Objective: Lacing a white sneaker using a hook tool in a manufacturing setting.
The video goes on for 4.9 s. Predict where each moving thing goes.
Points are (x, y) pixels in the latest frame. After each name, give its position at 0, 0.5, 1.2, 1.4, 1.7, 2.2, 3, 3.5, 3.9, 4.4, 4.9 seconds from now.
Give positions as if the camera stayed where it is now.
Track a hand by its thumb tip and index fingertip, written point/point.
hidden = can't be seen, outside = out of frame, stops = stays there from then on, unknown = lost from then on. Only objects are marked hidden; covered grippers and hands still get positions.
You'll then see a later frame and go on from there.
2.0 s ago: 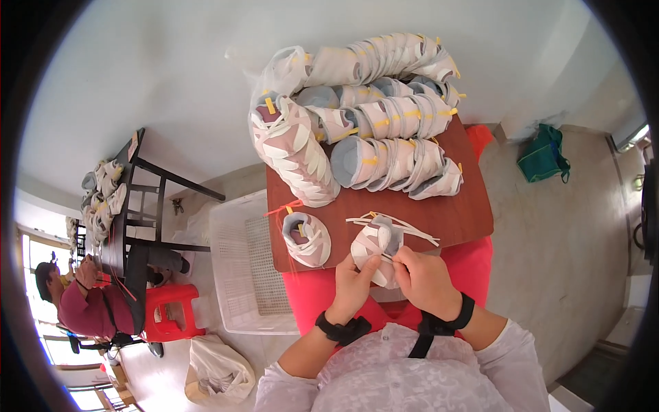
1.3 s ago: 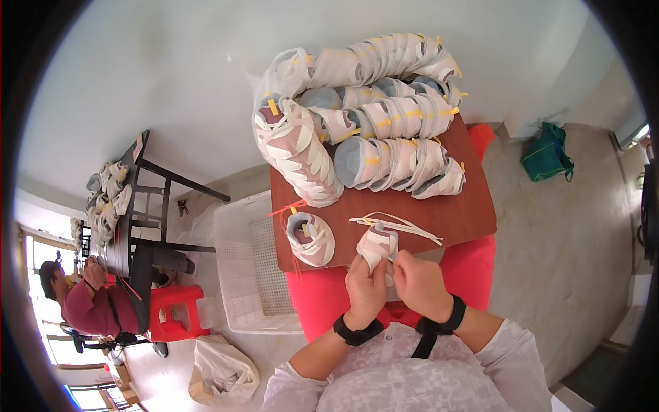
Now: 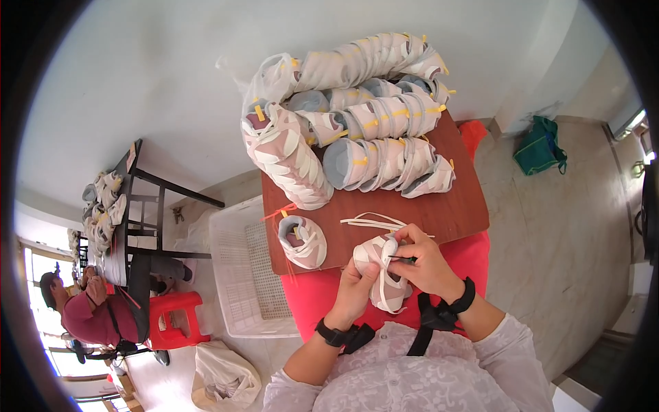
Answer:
white and pink sneaker upper: (382, 271) (384, 270) (379, 274) (378, 274) (381, 276) (378, 269) (377, 275) (364, 256) (375, 265) (372, 262) (369, 258)
green-handled hook tool: (403, 259) (408, 250) (402, 263) (399, 262) (409, 260) (407, 261) (398, 264) (420, 289) (424, 266) (427, 260) (423, 267)
white shoelace: (383, 285) (393, 285) (388, 285) (388, 285) (394, 292) (389, 282) (391, 291) (382, 277) (384, 279) (386, 271) (385, 278)
left hand: (373, 263)/(379, 251) (380, 269)/(384, 261) (374, 269)/(380, 258) (374, 268)/(381, 259) (378, 273)/(384, 265) (371, 270)/(375, 258) (374, 268)/(379, 259) (354, 261)/(357, 244) (360, 267)/(369, 252) (352, 264)/(364, 251) (351, 265)/(363, 249)
right hand: (391, 268)/(387, 254) (403, 254)/(406, 248) (392, 271)/(389, 259) (390, 271)/(389, 257) (399, 265)/(399, 254) (396, 273)/(396, 259) (393, 267)/(393, 256) (403, 295)/(405, 290) (406, 270)/(408, 270) (411, 263)/(415, 264) (408, 273)/(410, 278)

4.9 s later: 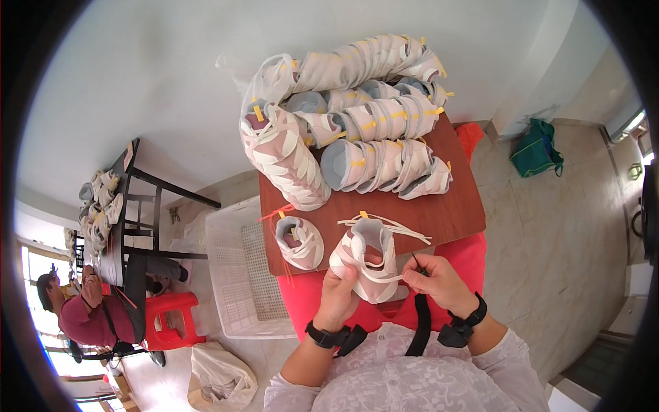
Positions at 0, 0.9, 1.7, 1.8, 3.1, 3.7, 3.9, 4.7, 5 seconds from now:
white and pink sneaker upper: (367, 259) (367, 261) (372, 266) (371, 265) (367, 261) (377, 266) stops
green-handled hook tool: (420, 268) (427, 264) (389, 268) (389, 267) (419, 279) (415, 269) (418, 267) (419, 276) (415, 274)
white shoelace: (382, 279) (384, 276) (384, 287) (387, 291) (382, 278) (384, 281) (382, 287) (380, 288) (378, 293)
left hand: (348, 266)/(360, 250) (349, 271)/(359, 254) (369, 273)/(375, 258) (369, 274)/(376, 259) (356, 267)/(359, 251) (369, 284)/(370, 262) (384, 290)/(386, 272) (389, 277)/(381, 254) (396, 283)/(384, 256)
right hand: (405, 274)/(407, 278) (407, 269)/(404, 263) (387, 271)/(391, 265) (387, 270)/(392, 264) (404, 285)/(407, 279) (405, 270)/(406, 274) (400, 273)/(406, 272) (402, 277)/(408, 276) (400, 280)/(406, 275)

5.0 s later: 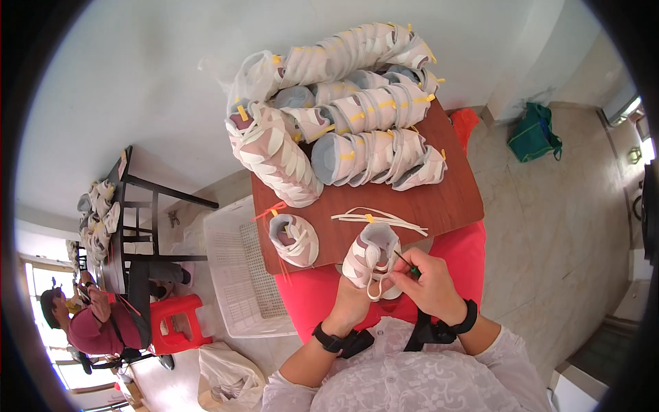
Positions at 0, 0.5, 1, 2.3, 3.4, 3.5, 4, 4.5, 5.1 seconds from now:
green-handled hook tool: (411, 268) (395, 269) (395, 262) (426, 272) (428, 249) (428, 256) (420, 284) (416, 264) (410, 262)
white shoelace: (374, 288) (384, 289) (397, 293) (379, 288) (377, 297) (381, 296) (376, 286) (375, 292) (373, 292)
left hand: (392, 278)/(379, 250) (388, 286)/(387, 259) (380, 279)/(383, 261) (375, 278)/(373, 253) (375, 284)/(362, 250) (374, 282)/(361, 250) (368, 276)/(354, 249) (378, 282)/(368, 254) (381, 277)/(365, 245)
right hand: (395, 275)/(401, 270) (387, 273)/(387, 263) (392, 265)/(396, 259) (406, 279)/(408, 275) (412, 254)/(413, 237) (408, 261)/(413, 246) (401, 292)/(406, 284) (388, 279)/(400, 264) (382, 278)/(396, 251)

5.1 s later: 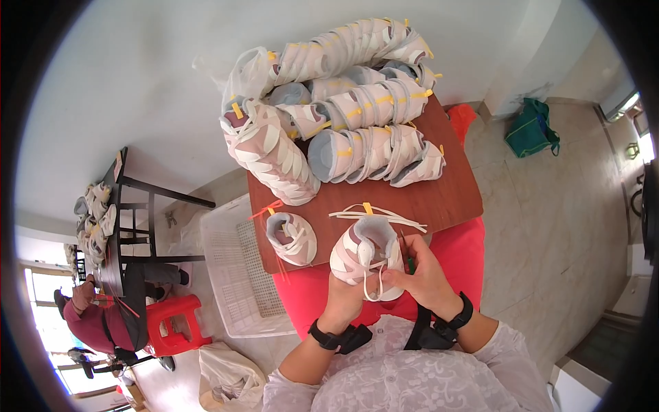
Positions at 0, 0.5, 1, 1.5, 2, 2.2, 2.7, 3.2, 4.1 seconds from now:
white and pink sneaker upper: (368, 256) (373, 253) (380, 248) stops
green-handled hook tool: (410, 260) (416, 256) (424, 253) (424, 254) (425, 256) (424, 254) (423, 257) (421, 259) (422, 264)
white shoelace: (373, 290) (379, 289) (345, 284) (350, 291) (360, 295) (356, 296) (387, 259) (377, 268) (388, 261)
left hand: (381, 275)/(364, 243) (377, 277)/(370, 252) (367, 271)/(338, 241) (369, 288)/(376, 275) (354, 278)/(370, 266) (353, 291)/(371, 282) (377, 268)/(378, 255) (385, 273)/(377, 265) (381, 273)/(373, 271)
right hand: (382, 276)/(395, 248) (393, 265)/(398, 242) (402, 261)/(406, 237) (401, 259)/(407, 237) (403, 258)/(409, 236) (402, 259)/(408, 237) (399, 260)/(408, 237) (398, 263)/(400, 251) (397, 267)/(394, 259)

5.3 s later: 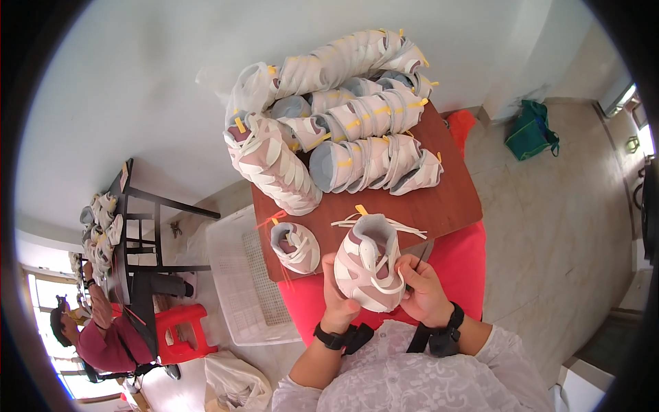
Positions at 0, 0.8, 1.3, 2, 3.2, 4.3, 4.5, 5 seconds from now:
white and pink sneaker upper: (369, 263) (378, 253) (388, 248) (385, 254) (378, 253) (373, 256) (371, 256) (353, 250)
green-handled hook tool: (418, 266) (424, 264) (427, 266) (426, 275) (419, 268) (402, 278) (404, 273) (384, 271)
white shoelace: (387, 286) (383, 282) (390, 284) (379, 288) (378, 283) (375, 288) (373, 286) (355, 278)
left hand: (351, 308)/(341, 245) (361, 276)/(362, 251) (395, 273)/(385, 249) (392, 278)/(373, 237) (390, 270)/(381, 248) (391, 275)/(381, 250) (386, 273)/(378, 251) (366, 268)/(353, 240)
right hand: (404, 263)/(397, 267) (408, 260)/(402, 262) (402, 262)/(404, 261) (398, 275)/(406, 271) (398, 272)/(404, 271) (402, 276)/(401, 273) (397, 278)/(399, 271) (400, 281)/(393, 271)

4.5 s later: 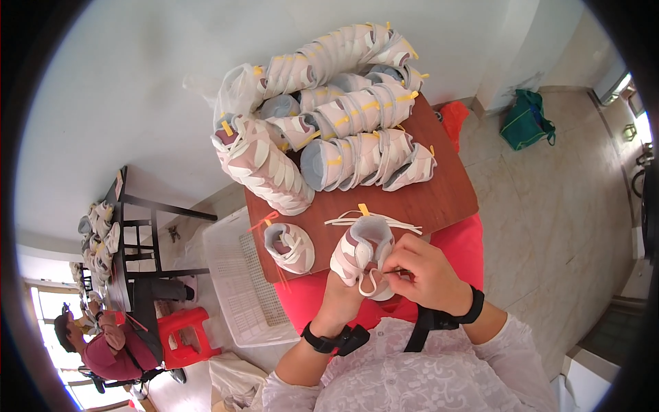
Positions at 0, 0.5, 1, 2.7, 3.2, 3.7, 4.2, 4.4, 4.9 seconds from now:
white and pink sneaker upper: (364, 255) (345, 249) (344, 250) (356, 246) (350, 248) (343, 237) (363, 251) (369, 255) (372, 254)
green-handled hook tool: (397, 272) (377, 270) (373, 268) (380, 259) (378, 258) (372, 250) hidden hidden hidden
white shoelace: (367, 285) (349, 278) (351, 280) (375, 271) (371, 272) (363, 260) (352, 273) (356, 277) (363, 281)
left hand: (379, 272)/(371, 249) (359, 267)/(344, 240) (358, 268)/(341, 244) (372, 261)/(370, 252) (369, 260)/(367, 251) (358, 249)/(354, 241) (360, 266)/(361, 243) (370, 268)/(363, 238) (384, 280)/(368, 238)
right hand: (390, 277)/(392, 270) (393, 280)/(386, 270) (392, 283)/(384, 268) (383, 264)/(382, 261) (381, 263)/(381, 258) (383, 259)/(383, 256) (380, 259)/(375, 245) (383, 267)/(377, 254) (388, 270)/(378, 253)

